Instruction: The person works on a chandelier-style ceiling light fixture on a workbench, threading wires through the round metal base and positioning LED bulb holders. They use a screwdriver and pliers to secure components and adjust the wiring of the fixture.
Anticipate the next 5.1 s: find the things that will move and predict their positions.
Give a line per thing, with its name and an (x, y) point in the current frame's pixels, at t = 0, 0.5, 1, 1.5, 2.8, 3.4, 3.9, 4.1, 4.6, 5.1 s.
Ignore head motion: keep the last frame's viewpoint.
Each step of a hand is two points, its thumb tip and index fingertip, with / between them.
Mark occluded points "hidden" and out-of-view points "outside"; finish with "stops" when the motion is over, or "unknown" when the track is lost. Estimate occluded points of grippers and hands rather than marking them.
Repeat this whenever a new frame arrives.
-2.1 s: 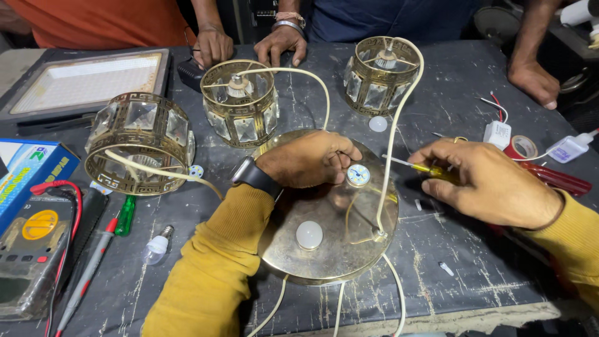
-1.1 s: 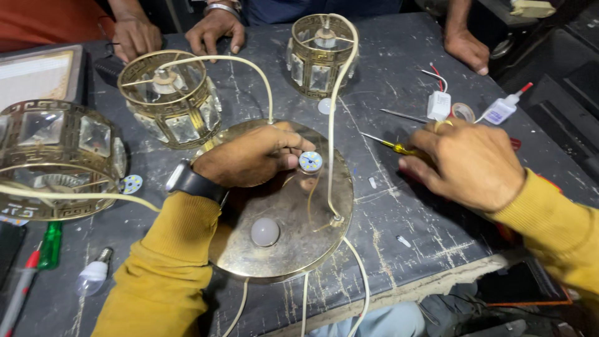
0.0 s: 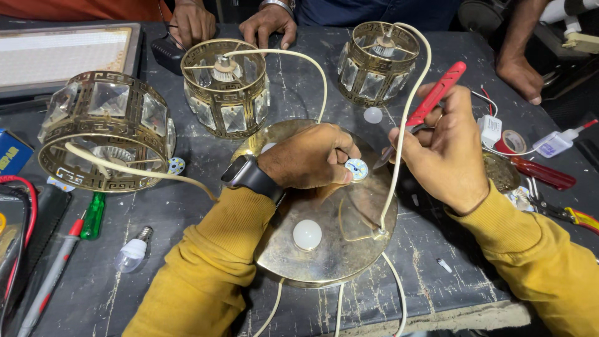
yellow-handled screwdriver: hidden hidden hidden hidden hidden (446, 176) (384, 181) (386, 177) (380, 179) hidden
red-handled scalpel: (423, 110) (403, 102) (382, 107) (409, 105) hidden (430, 200) (430, 200) (430, 200) hidden hidden
small round LED bulb holder: (356, 169) (358, 170) (358, 169) (358, 168) hidden (356, 191) stops
right hand: (396, 131)/(423, 96) (378, 124)/(404, 90) (368, 136)/(392, 93) (389, 123)/(396, 113) unknown

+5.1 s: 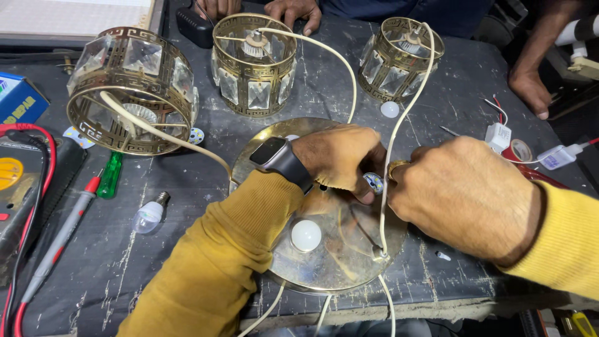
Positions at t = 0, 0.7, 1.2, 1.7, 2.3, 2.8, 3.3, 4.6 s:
left hand: (365, 203)/(378, 171) (364, 197)/(366, 164) (366, 202)/(371, 163) (366, 201)/(375, 168) (356, 197)/(380, 176) (354, 199)/(368, 176) (357, 199)/(373, 171) (363, 134)/(366, 127)
right hand: (419, 201)/(432, 200) (411, 179)/(431, 177) (411, 181)/(431, 184) (385, 189)/(399, 183) (422, 181)/(420, 178) (397, 181)/(407, 173) (372, 192)/(381, 189) (461, 203)/(464, 178)

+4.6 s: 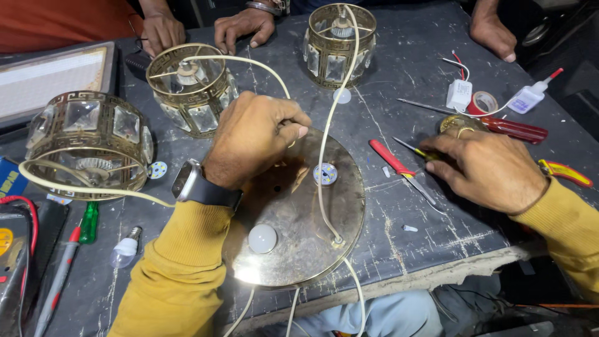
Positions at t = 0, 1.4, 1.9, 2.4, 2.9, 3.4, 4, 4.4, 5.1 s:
yellow-handled screwdriver: (424, 154) (433, 167) stops
left hand: (302, 127)/(305, 120) (287, 102)/(286, 95) (297, 152)/(305, 139) (312, 181)/(331, 169) (313, 187)/(321, 170) (338, 185)/(353, 168) (317, 178)/(327, 160) (321, 176)/(331, 159) (306, 168)/(330, 145)
right hand: (425, 168)/(425, 142) outside unknown

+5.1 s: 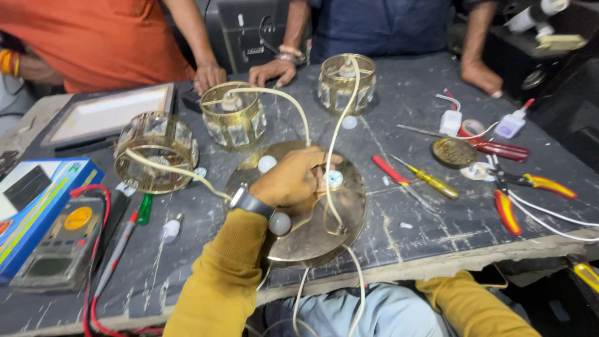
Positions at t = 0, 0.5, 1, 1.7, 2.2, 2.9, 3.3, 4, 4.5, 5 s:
red-handled long-nose pliers: hidden hidden hidden (536, 318) (393, 148) (379, 152) (364, 145) (340, 130) (336, 129) (323, 129)
left hand: (318, 180)/(339, 161) (311, 174)/(335, 159) (322, 181)/(335, 163) (329, 187)/(333, 169) (331, 189)/(344, 160) (331, 190)/(350, 165) (340, 173)/(339, 177) (343, 166)/(326, 170) (338, 168)/(330, 163) (325, 171)/(333, 160)
right hand: (424, 283)/(433, 285) (383, 248)/(397, 253) (422, 230)/(437, 239) outside (407, 163)/(430, 152) (391, 165)/(398, 146) (367, 155)/(381, 129) (313, 120)/(337, 86) (314, 110)/(346, 105) (301, 125)/(336, 118)

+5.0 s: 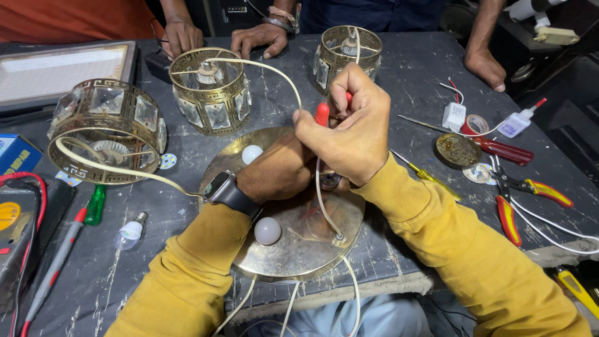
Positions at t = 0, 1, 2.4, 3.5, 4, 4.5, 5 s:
red-handled long-nose pliers: (325, 120) (344, 118) (347, 120) (344, 109) (335, 117) (318, 132) (382, 114)
left hand: (317, 164)/(328, 153) (337, 150)/(331, 153) (342, 155)/(326, 159) (333, 160)/(327, 160) (335, 162)/(328, 155) (311, 159)/(322, 145) (321, 165)/(332, 153)
right hand: (297, 112)/(342, 108) (361, 59)/(368, 67) (344, 82)/(342, 77) (318, 95)/(355, 83) (312, 100)/(349, 101) (296, 120)/(334, 120) (427, 55)/(415, 69)

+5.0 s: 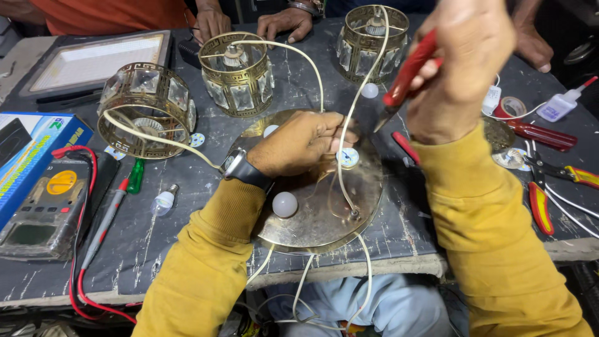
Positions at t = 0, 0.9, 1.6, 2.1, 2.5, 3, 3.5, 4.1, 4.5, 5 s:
red-handled long-nose pliers: (401, 89) (466, 75) (450, 83) (443, 92) (436, 102) stops
round metal chandelier base: (303, 181) (303, 181) (303, 181) (303, 181) (305, 174) (296, 181) (312, 162) (309, 162) (319, 164) (312, 163)
brass and crystal lampshade: (237, 74) (237, 74) (237, 74) (237, 74) (237, 74) (237, 74) (237, 74) (263, 56) (313, 59) (313, 58)
left hand: (340, 145)/(352, 134) (330, 142)/(337, 135) (339, 153)/(330, 150) (330, 149)/(326, 131) (310, 209)/(271, 206) (260, 204)/(236, 192) (263, 168)/(253, 149) (266, 94)/(270, 74) (311, 84)/(303, 66) (284, 53)/(283, 57)
right hand: (448, 22)/(437, 40) (488, 15)/(518, 18) (508, 47)/(500, 46) (454, 60)/(464, 61) (341, 112)/(341, 107) (337, 131)/(327, 129) (375, 143)/(376, 142) (376, 143)/(365, 137) (375, 148)/(369, 140) (403, 111)/(412, 119)

